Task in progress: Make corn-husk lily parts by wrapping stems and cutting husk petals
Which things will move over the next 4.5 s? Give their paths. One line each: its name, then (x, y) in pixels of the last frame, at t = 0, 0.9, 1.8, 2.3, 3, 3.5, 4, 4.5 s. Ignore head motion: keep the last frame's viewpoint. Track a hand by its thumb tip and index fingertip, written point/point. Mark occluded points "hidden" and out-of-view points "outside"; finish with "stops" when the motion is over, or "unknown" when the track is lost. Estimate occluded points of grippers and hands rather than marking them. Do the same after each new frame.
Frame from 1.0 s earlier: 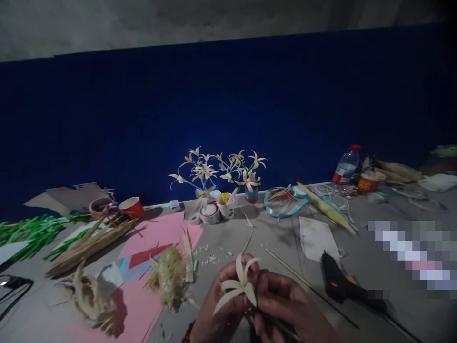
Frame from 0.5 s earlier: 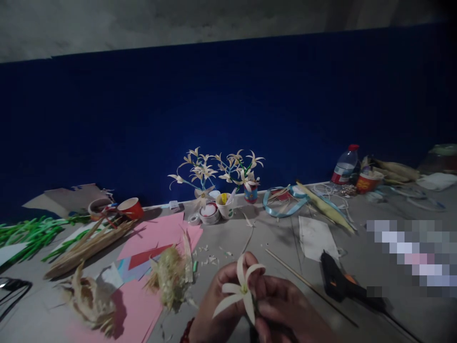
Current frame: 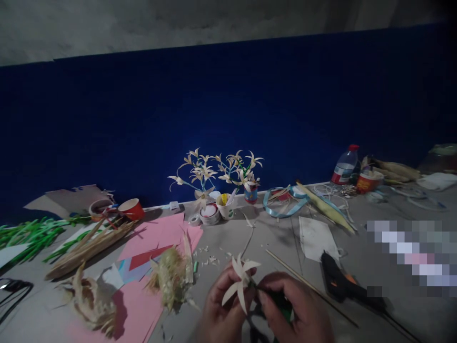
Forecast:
green ribbon strip: (280, 303) (256, 309) (258, 322) (278, 295) (248, 327) (278, 297) (248, 326) (249, 324)
left hand: (251, 285)/(242, 278) (254, 289)/(252, 288) (258, 297)/(250, 293) (251, 281)/(249, 277) (252, 286)/(253, 284) (252, 282)/(253, 276) (253, 287)/(249, 273) (257, 283)/(253, 281)
right hand: (262, 292)/(259, 299) (257, 290)/(260, 299) (254, 293)/(260, 302) (258, 282)/(257, 288) (256, 293)/(262, 300) (260, 289)/(261, 295) (259, 292)/(264, 303) (259, 286)/(264, 299)

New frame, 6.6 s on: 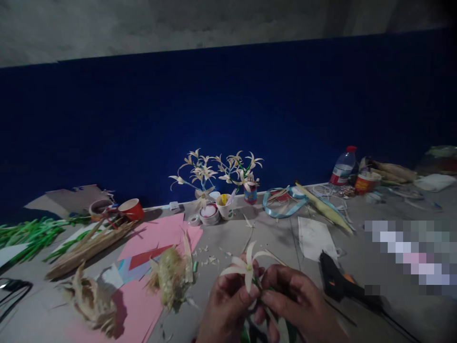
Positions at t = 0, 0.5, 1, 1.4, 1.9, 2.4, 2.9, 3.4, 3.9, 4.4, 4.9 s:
green ribbon strip: (266, 300) (281, 296) (269, 292) (266, 292) (259, 304) (277, 294) (273, 289) (273, 286) (274, 287) (275, 289) (280, 293)
left hand: (258, 288)/(259, 282) (258, 288)/(253, 286) (258, 290)/(256, 288) (256, 291)/(252, 288) (254, 295)/(259, 289) (254, 280)/(248, 282) (255, 285)/(255, 278) (254, 279)/(258, 277) (254, 279)/(250, 280) (255, 285)/(257, 283) (254, 283)/(254, 284)
right hand: (260, 293)/(265, 300) (261, 288)/(262, 296) (258, 293)/(266, 294) (256, 291)/(262, 294) (256, 297)/(261, 306) (257, 281)/(258, 289) (258, 287)/(260, 294) (259, 282)/(258, 290) (256, 279)/(260, 287) (256, 290)/(261, 292) (257, 286)/(262, 297)

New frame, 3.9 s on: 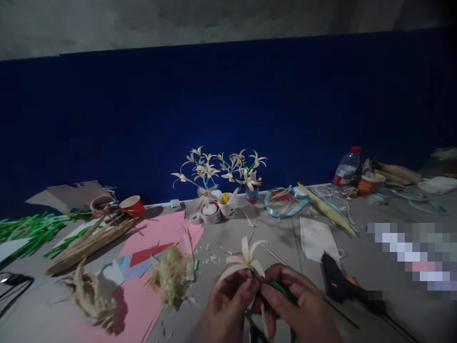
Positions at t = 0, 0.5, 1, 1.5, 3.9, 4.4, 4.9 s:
corn-husk lily on a stem: (248, 269) (254, 269) (253, 268) (254, 269) hidden (246, 279) (248, 268)
green ribbon strip: (278, 289) (279, 291) (284, 295) (282, 289) hidden hidden (278, 298)
right hand: (260, 280)/(264, 288) (260, 292)/(265, 293) (261, 287)/(265, 298) (261, 285)/(266, 294) unknown

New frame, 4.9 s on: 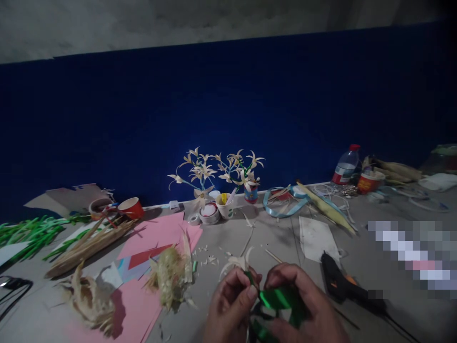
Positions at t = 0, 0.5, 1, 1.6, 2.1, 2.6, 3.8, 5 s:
left hand: (255, 287)/(250, 290) (257, 290)/(252, 292) (255, 292)/(251, 291) (257, 292)/(255, 288) (256, 291)/(251, 288) (255, 294)/(248, 281) (256, 289)/(254, 282) (262, 300)/(259, 302)
right hand: (269, 326)/(269, 288) (264, 299)/(272, 292) (262, 299)/(269, 297) (262, 297)/(269, 298) (262, 297)/(270, 304) (266, 297)/(272, 307) (266, 297)/(270, 303) (263, 312)/(273, 308)

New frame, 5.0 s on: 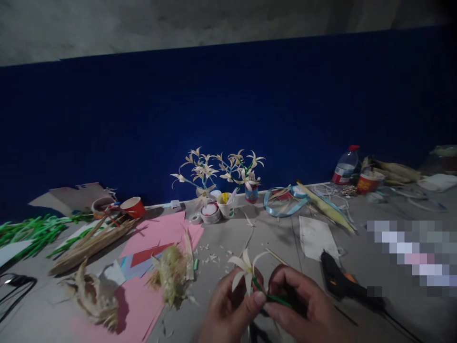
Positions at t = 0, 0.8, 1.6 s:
left hand: (262, 294)/(259, 296) (260, 295)/(256, 294) (260, 291)/(254, 286)

